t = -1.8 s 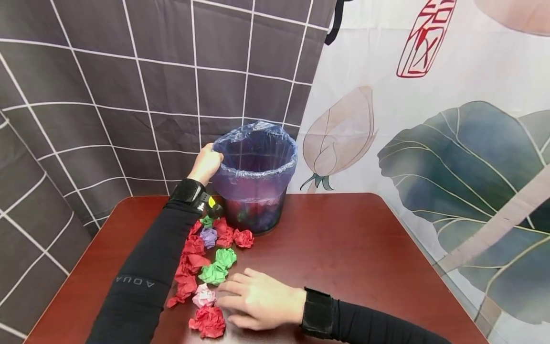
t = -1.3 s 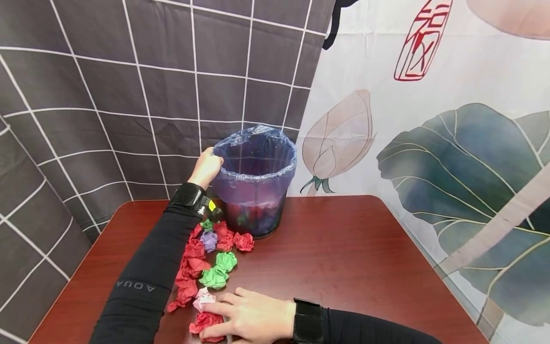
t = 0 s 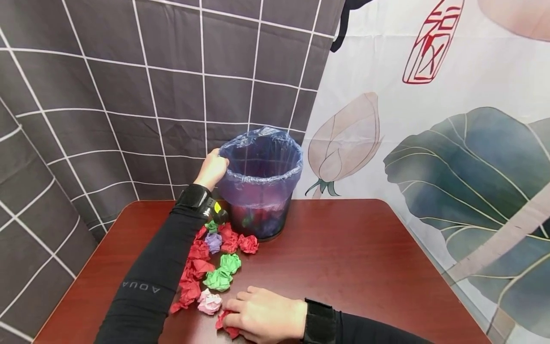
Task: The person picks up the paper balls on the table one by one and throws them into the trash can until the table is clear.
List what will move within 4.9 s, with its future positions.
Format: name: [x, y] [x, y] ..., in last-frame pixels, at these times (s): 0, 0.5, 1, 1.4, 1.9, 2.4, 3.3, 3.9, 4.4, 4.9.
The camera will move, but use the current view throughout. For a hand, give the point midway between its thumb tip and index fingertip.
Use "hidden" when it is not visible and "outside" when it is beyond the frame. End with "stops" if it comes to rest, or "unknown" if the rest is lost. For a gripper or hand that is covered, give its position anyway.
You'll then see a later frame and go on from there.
red paper ball: [228, 323] [240, 312] [254, 260] [268, 207] [281, 162] [279, 160] hidden hidden hidden hidden
right hand: [233, 333] [245, 320] [255, 266] [272, 211] [285, 165] [281, 159] [297, 148] [300, 161] stops

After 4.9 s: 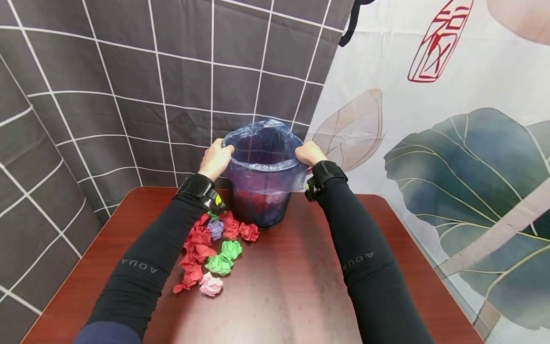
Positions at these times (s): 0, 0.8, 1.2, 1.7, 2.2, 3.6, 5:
pink paper ball: [211, 285] [211, 285] [211, 285] [211, 285] [221, 283] [257, 185] hidden
left hand: [231, 144] [217, 169] [224, 219] [222, 277] [224, 287] [263, 181] [258, 149]

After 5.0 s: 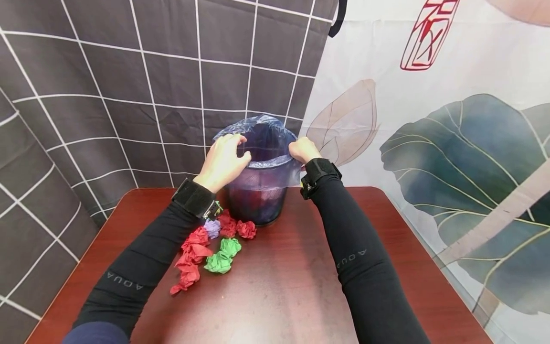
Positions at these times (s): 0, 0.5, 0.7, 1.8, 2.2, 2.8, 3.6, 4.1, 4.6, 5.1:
green paper ball: [218, 262] [218, 262] [218, 262] [225, 262] [233, 246] [244, 217] [246, 150] [247, 145] [245, 148] hidden
left hand: [249, 146] [236, 192] [238, 218] [230, 265] [238, 248] [248, 218] [251, 149] [252, 143] [251, 143] [246, 152]

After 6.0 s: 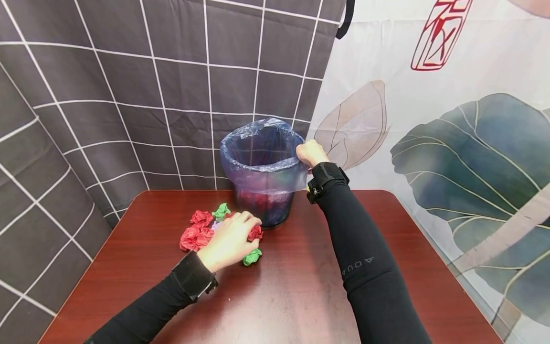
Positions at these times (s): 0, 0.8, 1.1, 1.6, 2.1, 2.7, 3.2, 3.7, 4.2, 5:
green paper ball: [252, 256] [255, 255] [256, 255] [258, 221] [253, 186] [243, 150] hidden hidden hidden hidden
left hand: [261, 233] [259, 258] [259, 258] [263, 224] [258, 187] [248, 149] [248, 150] [238, 179] [251, 222] [255, 245]

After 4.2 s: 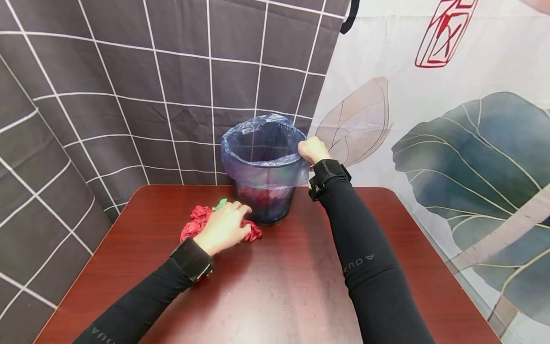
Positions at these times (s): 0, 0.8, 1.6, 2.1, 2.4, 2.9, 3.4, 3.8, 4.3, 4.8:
red paper ball: [253, 232] [255, 237] [259, 233] [262, 210] [260, 185] [247, 156] [241, 141] [244, 145] hidden hidden
left hand: [252, 219] [256, 242] [264, 235] [269, 209] [269, 183] [257, 150] [249, 135] [250, 141] [248, 142] [235, 180]

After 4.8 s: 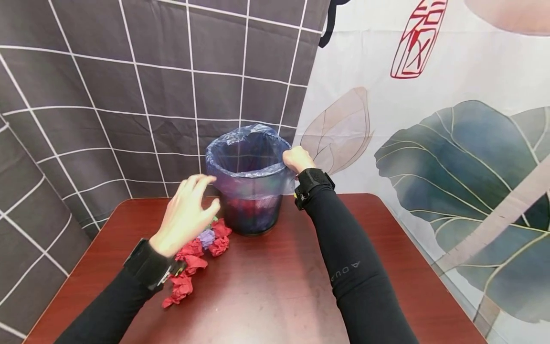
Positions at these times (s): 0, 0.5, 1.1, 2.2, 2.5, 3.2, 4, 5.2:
red paper ball: [180, 290] [180, 290] [185, 287] [195, 276] [201, 258] [214, 207] [225, 151] hidden
left hand: [219, 190] [193, 265] [197, 283] [204, 275] [209, 261] [222, 209] [230, 151] [225, 159]

